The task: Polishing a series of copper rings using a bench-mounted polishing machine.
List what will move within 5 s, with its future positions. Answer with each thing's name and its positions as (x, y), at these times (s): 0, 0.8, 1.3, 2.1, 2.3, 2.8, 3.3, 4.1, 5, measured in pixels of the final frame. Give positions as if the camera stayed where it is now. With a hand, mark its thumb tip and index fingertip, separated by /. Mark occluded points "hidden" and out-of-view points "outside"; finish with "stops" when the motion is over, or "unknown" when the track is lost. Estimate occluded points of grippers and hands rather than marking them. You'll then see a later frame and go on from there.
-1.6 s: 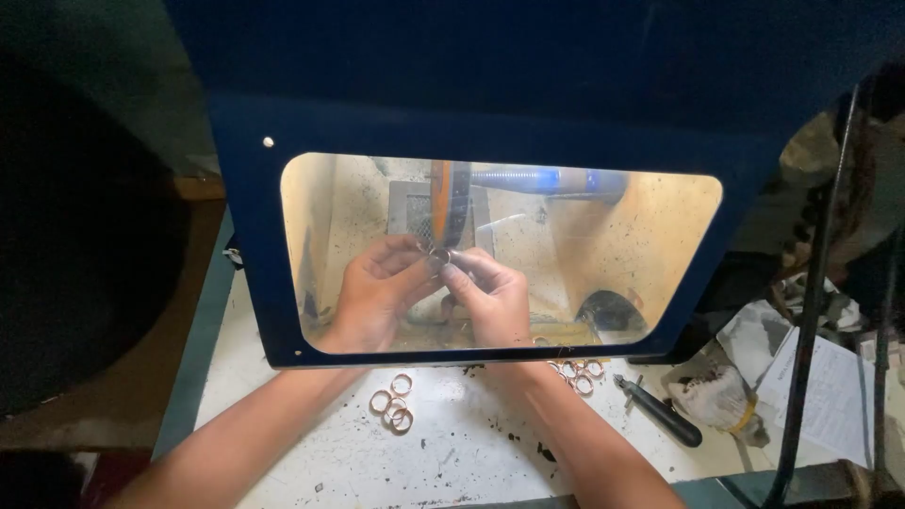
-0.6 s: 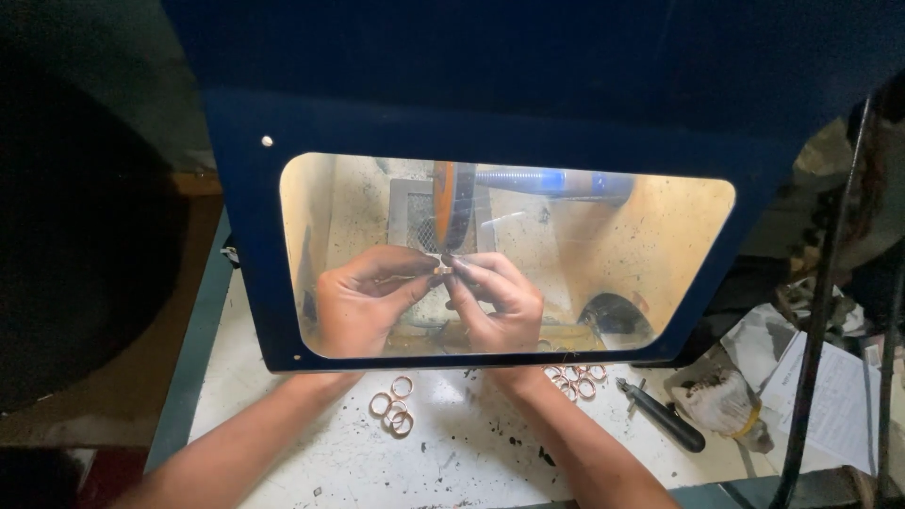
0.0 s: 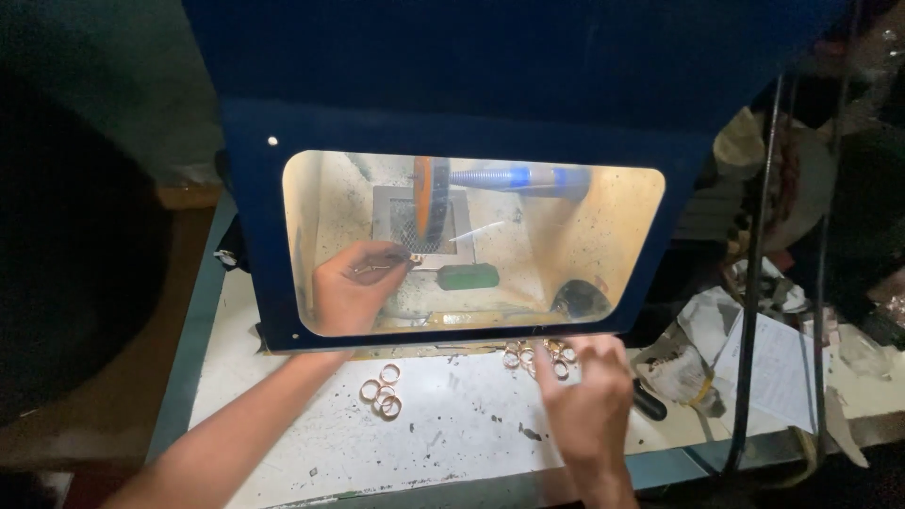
left hand: (408, 265)/(404, 250) (410, 268)/(397, 244) (416, 273)/(412, 256) (417, 249)/(411, 238) (418, 248)/(410, 239) (414, 248)/(408, 241) (414, 257)/(399, 224) (418, 252)/(392, 212) (416, 253)/(395, 212)
right hand: (535, 350)/(560, 347) (629, 288)/(730, 278) (434, 385)/(470, 343) (426, 250)/(423, 238) stops

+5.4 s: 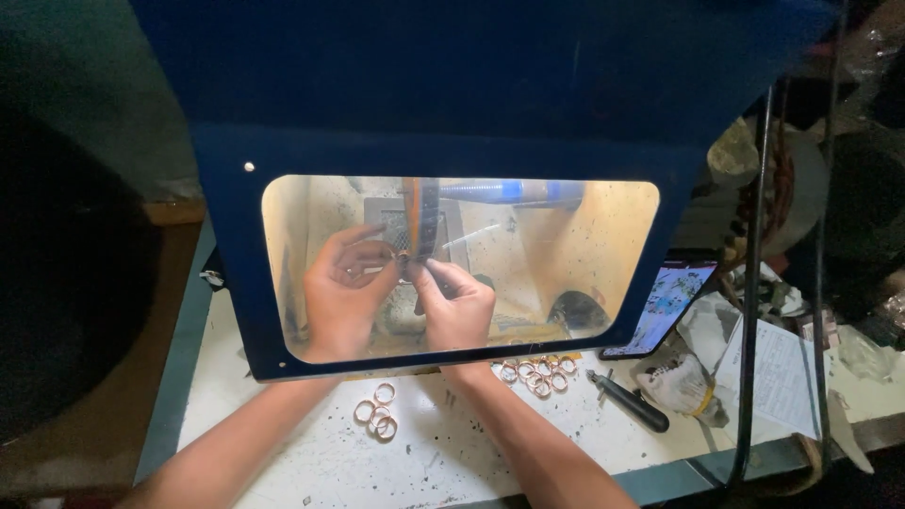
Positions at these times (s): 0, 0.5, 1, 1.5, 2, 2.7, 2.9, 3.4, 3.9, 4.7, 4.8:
copper ring: (407, 256) (418, 275) (416, 259) stops
left hand: (401, 264)/(378, 225) (416, 283)/(396, 245) (413, 265)/(383, 231) (412, 265)/(384, 231) (405, 278)/(377, 237) (412, 268)/(386, 231) stops

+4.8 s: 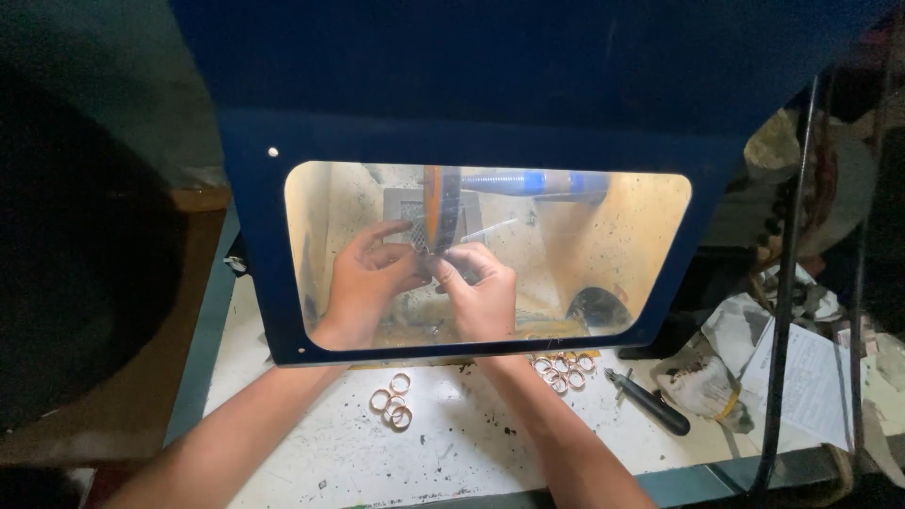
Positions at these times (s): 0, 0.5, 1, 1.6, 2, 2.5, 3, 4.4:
copper ring: (433, 257) (398, 256) (394, 252) (397, 253) (406, 250) (427, 265) stops
green polishing compound bar: hidden (460, 280) (430, 274) (435, 276) (453, 259) hidden hidden hidden
left hand: (424, 258)/(407, 223) (394, 257)/(397, 236) (390, 254)/(394, 235) (393, 261)/(394, 238) (395, 262)/(395, 240) (423, 273)/(418, 252) (423, 244)/(419, 240) (419, 267)/(415, 249)
right hand: (427, 257)/(433, 252) (475, 293)/(461, 270) (425, 271)/(436, 240) (435, 267)/(449, 241) (450, 266)/(454, 237) (429, 274)/(431, 258) (424, 259)/(427, 252) (433, 263)/(435, 251)

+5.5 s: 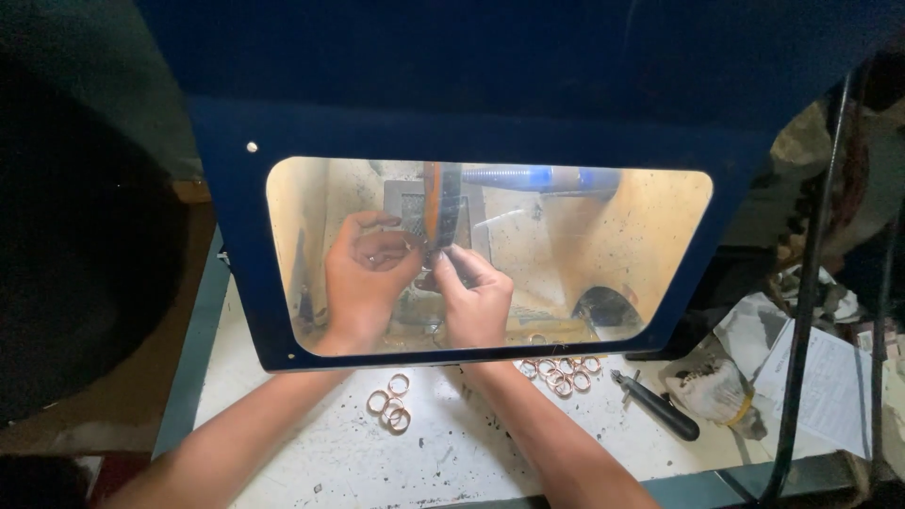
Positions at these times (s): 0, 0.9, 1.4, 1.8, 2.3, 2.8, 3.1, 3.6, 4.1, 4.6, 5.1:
copper ring: (433, 249) (439, 252) (431, 251) (432, 267) (433, 264) (434, 256) (432, 256) (427, 254) (433, 257) (434, 264) (428, 268)
left hand: (421, 255)/(395, 218) (434, 259)/(399, 235) (423, 255)/(385, 238) (431, 268)/(395, 261) (427, 270)/(392, 247) (428, 257)/(407, 231) (427, 260)/(406, 234) (420, 255)/(400, 233) (423, 265)/(396, 235) (435, 284)/(426, 263) (427, 277)/(426, 265)
right hand: (433, 255)/(431, 242) (449, 253)/(449, 240) (431, 254)/(432, 238) (430, 271)/(431, 263) (430, 275)/(435, 270) (432, 258)/(431, 257) (434, 256)/(432, 257) (429, 256)/(431, 252) (440, 264)/(438, 257) (444, 270)/(443, 254) (425, 282)/(427, 274)

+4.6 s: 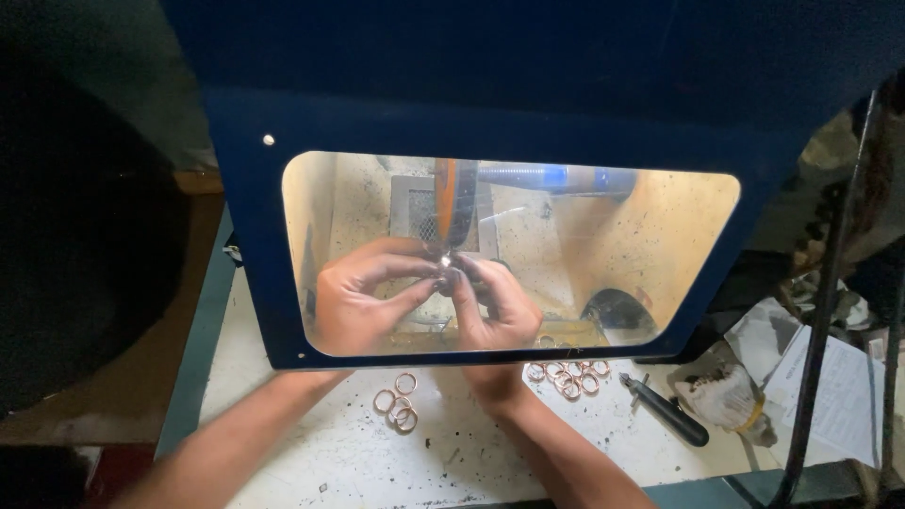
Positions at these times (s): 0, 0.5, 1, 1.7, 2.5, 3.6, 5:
left hand: (446, 282)/(437, 260) (438, 274)/(437, 262) (436, 266)/(425, 244) (446, 255)/(422, 243) (437, 258)/(413, 242) (444, 282)/(442, 273) (434, 256)/(433, 243)
right hand: (455, 268)/(455, 252) (436, 280)/(438, 271) (448, 264)/(443, 257) (458, 253)/(455, 249) (453, 256)/(447, 251) (455, 271)/(453, 263) (449, 255)/(448, 244)

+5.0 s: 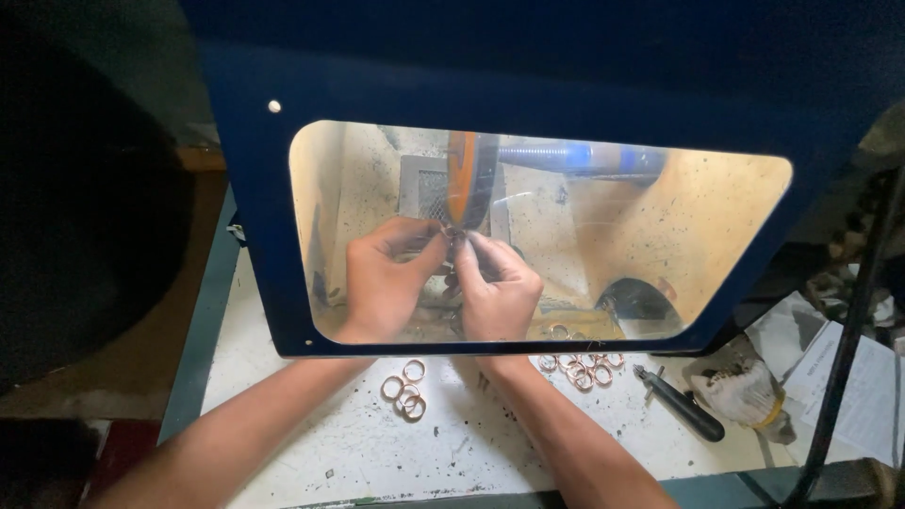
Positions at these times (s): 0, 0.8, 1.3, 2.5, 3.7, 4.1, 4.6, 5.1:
left hand: (446, 238)/(444, 225) (444, 240)/(444, 224) (450, 246)/(427, 228) (446, 232)/(421, 209) (452, 232)/(437, 217) stops
right hand: (461, 238)/(460, 226) (457, 248)/(453, 244) (453, 253)/(460, 247) (450, 247)/(454, 239) (451, 245)/(455, 235) (455, 237)/(453, 233) (453, 246)/(458, 235) (441, 250)/(455, 234)

